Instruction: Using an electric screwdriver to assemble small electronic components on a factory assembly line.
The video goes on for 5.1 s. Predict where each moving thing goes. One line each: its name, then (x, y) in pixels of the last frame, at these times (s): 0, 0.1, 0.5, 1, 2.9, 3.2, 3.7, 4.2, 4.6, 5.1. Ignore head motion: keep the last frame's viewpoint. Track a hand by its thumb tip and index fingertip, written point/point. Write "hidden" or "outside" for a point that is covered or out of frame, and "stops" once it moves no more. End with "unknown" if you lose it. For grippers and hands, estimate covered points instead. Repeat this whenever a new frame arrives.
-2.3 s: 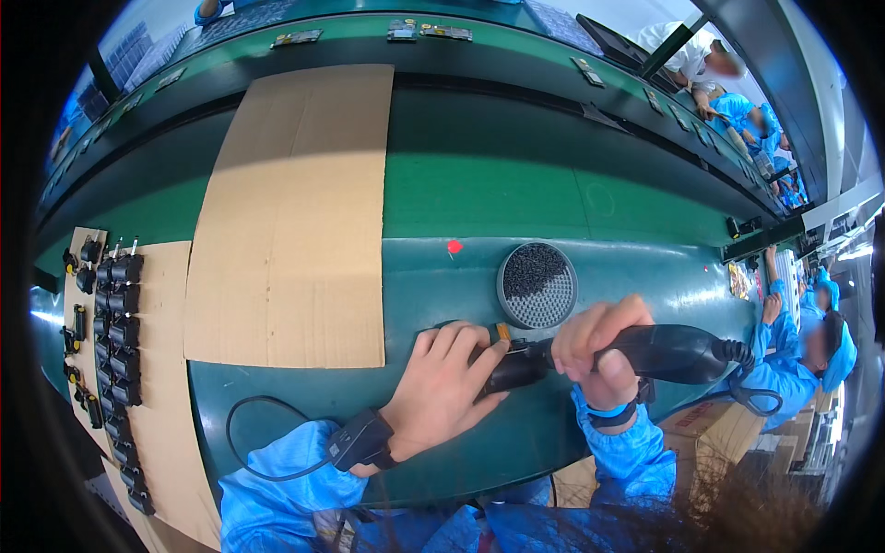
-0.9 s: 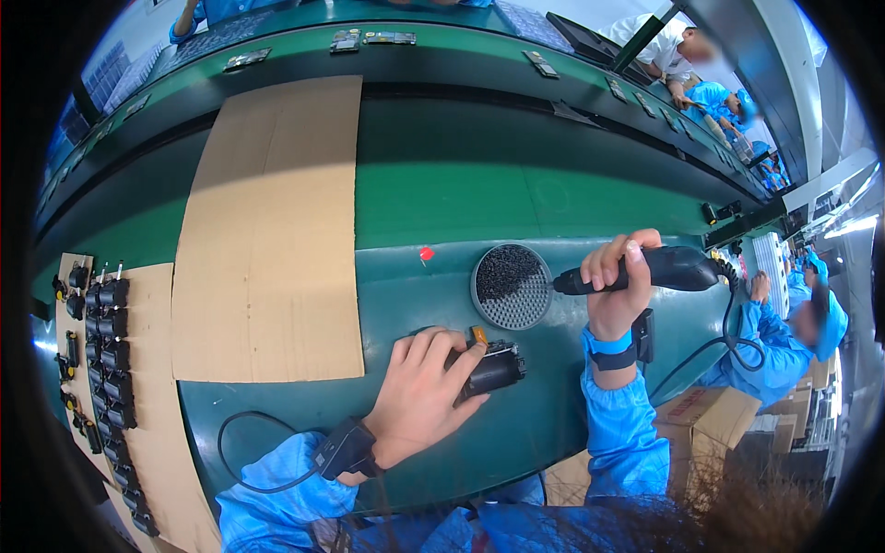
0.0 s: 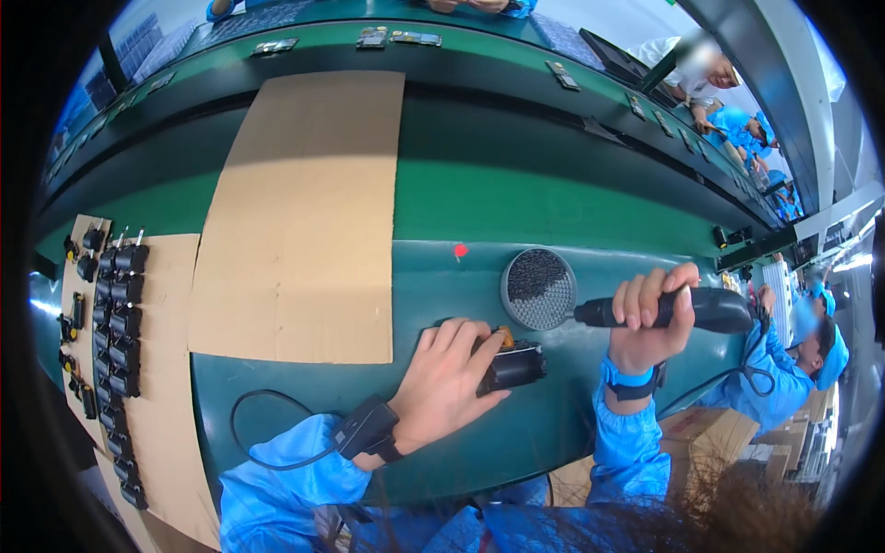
black electric screwdriver: (666, 310) (658, 332) (635, 368) (629, 368) (608, 334) (610, 323) (607, 329) (608, 340) (610, 359) (668, 330)
black component with yellow gear: (495, 365) (494, 366) (489, 366) (486, 366) (513, 371) (514, 368) (513, 370) (511, 370) (506, 370) (516, 379)
right hand: (687, 290)/(672, 287) (679, 322)/(660, 311) (615, 381)/(606, 350) (595, 378)/(596, 348) (640, 388)/(541, 317) (689, 354)/(554, 305) (681, 372)/(553, 311) (678, 363)/(546, 317) (651, 416)/(550, 345) (730, 368)/(656, 311)

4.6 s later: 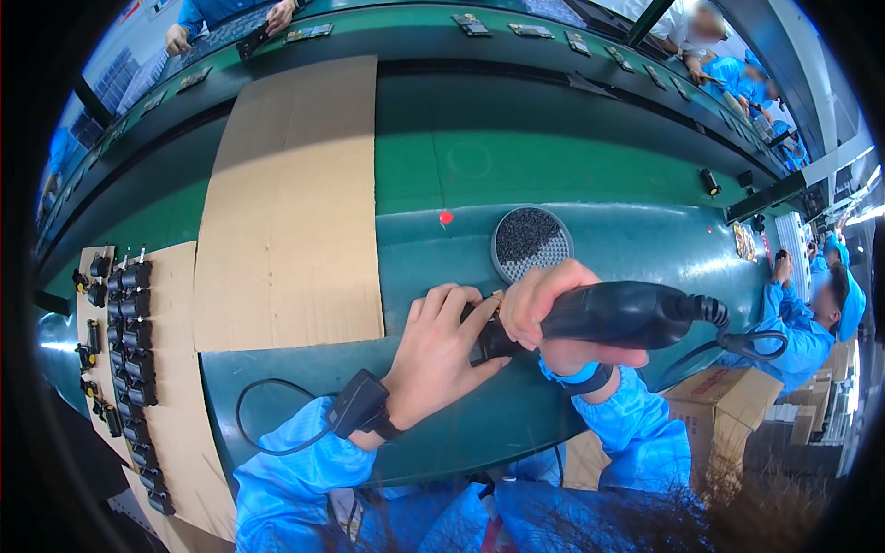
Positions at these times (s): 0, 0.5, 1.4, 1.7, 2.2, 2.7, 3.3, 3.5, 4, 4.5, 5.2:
black electric screwdriver: (602, 315) (666, 280) (669, 261) (666, 262) (652, 267) (651, 260) (647, 251) (679, 259) (647, 247) (666, 251) (672, 247)
black component with yellow gear: (491, 335) (501, 343) (541, 331) (501, 351) (350, 439) (153, 435) (158, 461) (164, 486) hidden hidden hidden
left hand: (498, 360)/(497, 300) (495, 360)/(492, 306) (494, 360)/(489, 307) (452, 379)/(441, 316) (359, 419)/(342, 364) (174, 435)/(138, 417) (186, 425)/(143, 400) (347, 407)/(308, 345) (646, 396)/(684, 390) (691, 472)/(731, 463) (692, 469)/(717, 447)
right hand: (653, 378)/(535, 304) (742, 320)/(648, 258) (716, 285)/(633, 243) (706, 286)/(632, 243) (694, 283)/(636, 245) (697, 267)/(638, 238) (681, 263)/(628, 232) (664, 275)/(642, 252) (621, 270)/(619, 252) (646, 255)/(638, 249) (656, 241)/(646, 238)

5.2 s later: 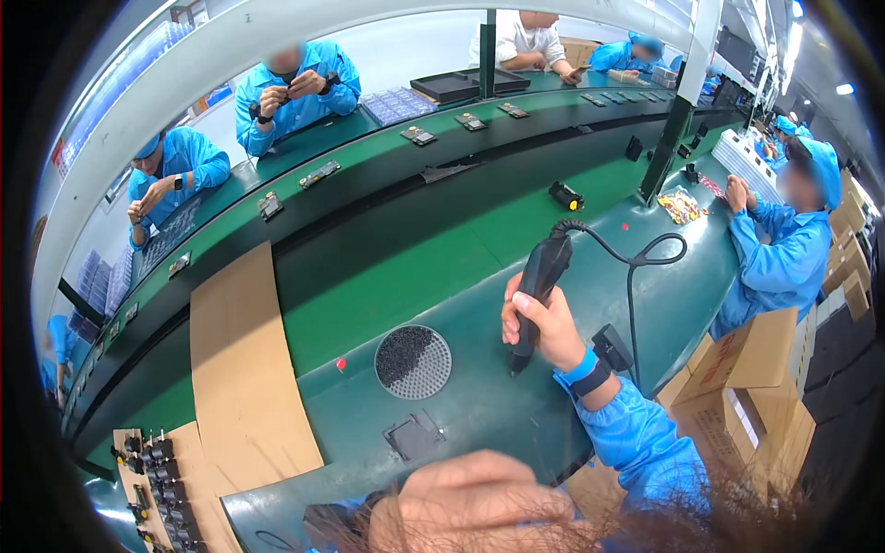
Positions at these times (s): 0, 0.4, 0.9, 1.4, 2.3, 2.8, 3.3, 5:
black electric screwdriver: (538, 290) (538, 287) (533, 289) (542, 297) (604, 317) (601, 316) (553, 263) (607, 232)
left hand: (564, 534)/(590, 506) (576, 544)/(606, 518) (534, 475)/(546, 451) (553, 416)/(549, 398) (573, 351)/(565, 335) (579, 341)/(570, 326) (561, 432)/(558, 408) (541, 397)/(539, 356)
right hand: (513, 297)/(508, 298) (522, 284)/(514, 286) (519, 291)/(509, 284) (525, 301)/(515, 269) (604, 353)/(566, 309) (611, 344)/(561, 312) (526, 282)/(521, 277) (589, 220)/(572, 238)

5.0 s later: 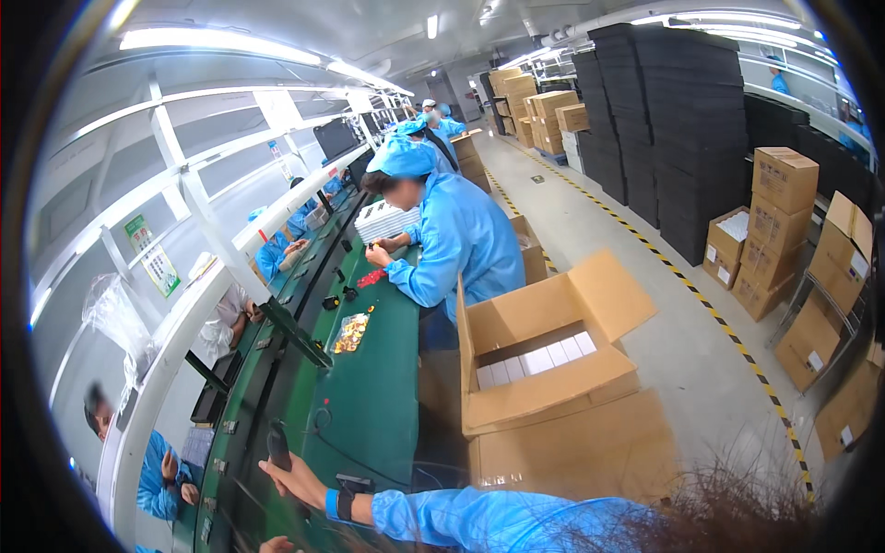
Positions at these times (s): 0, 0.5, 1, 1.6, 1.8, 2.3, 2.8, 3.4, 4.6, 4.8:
black electric screwdriver: (279, 451) (319, 431) (318, 452) (302, 468) (307, 473) (278, 498) (266, 543) (267, 534) outside outside
black component with yellow gear: (267, 459) (267, 459) (270, 503) outside outside outside outside stops
left hand: outside/(284, 540) (280, 507)/(262, 486) (278, 511)/(269, 497) outside outside stops
right hand: (261, 461)/(273, 470) (316, 415)/(307, 412) (308, 438)/(305, 439) (292, 468)/(288, 449) (299, 475)/(293, 454) (273, 481)/(265, 487) (263, 532)/(267, 548) (264, 521)/(266, 538) (275, 540)/outside (277, 543)/outside

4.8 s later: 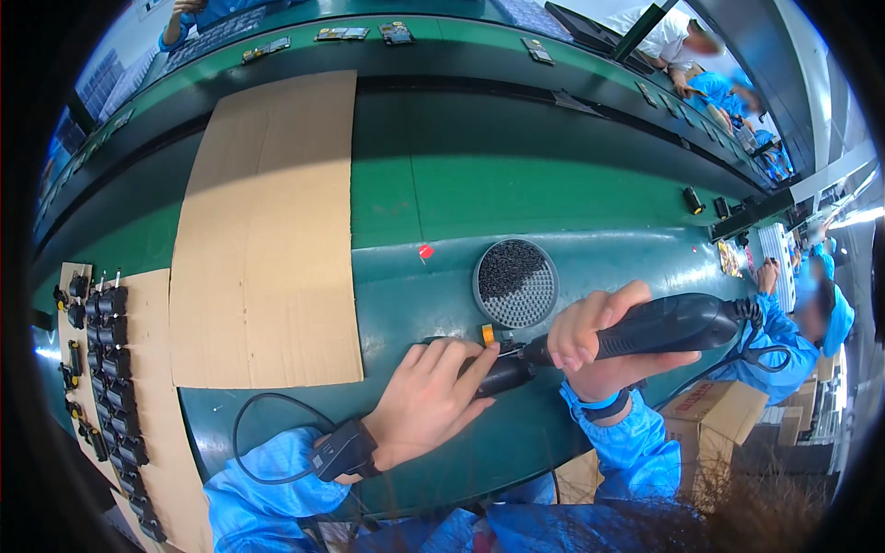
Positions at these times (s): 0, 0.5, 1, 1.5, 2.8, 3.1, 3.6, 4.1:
black electric screwdriver: (640, 329) (631, 332) (632, 356) (632, 358) (631, 370) (631, 370) (620, 362) (613, 374)
right hand: (708, 366)/(611, 316) (700, 370)/(599, 317) (690, 402)/(597, 342) (685, 405)/(591, 346) (683, 416)/(589, 359) (684, 412)/(589, 359) (657, 411)/(576, 356) (658, 414)/(573, 359)

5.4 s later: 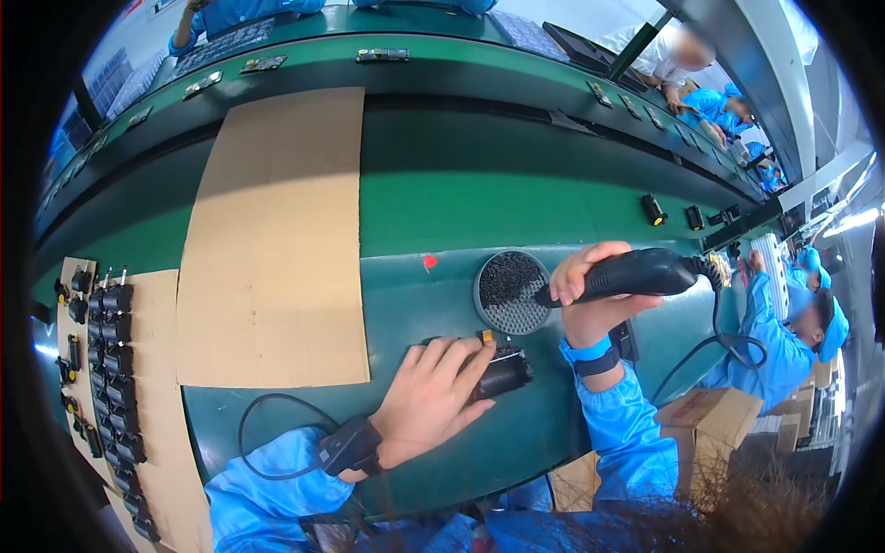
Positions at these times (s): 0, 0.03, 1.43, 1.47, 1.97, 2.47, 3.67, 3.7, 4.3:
black electric screwdriver: (619, 276) (621, 278) (602, 346) (602, 346) (595, 365) (665, 302) (652, 292) (656, 293) (654, 285)
black component with yellow gear: (484, 371) (485, 371) (478, 375) (477, 375) (474, 376) (485, 372) (356, 450) (332, 460) (146, 484)
right hand: (667, 312)/(589, 259) (673, 313)/(595, 257) (671, 381)/(565, 337) (668, 381)/(564, 338) (649, 411)/(546, 360) (724, 329)/(650, 280) (694, 296)/(646, 267) (696, 296)/(648, 266) (691, 287)/(644, 261)

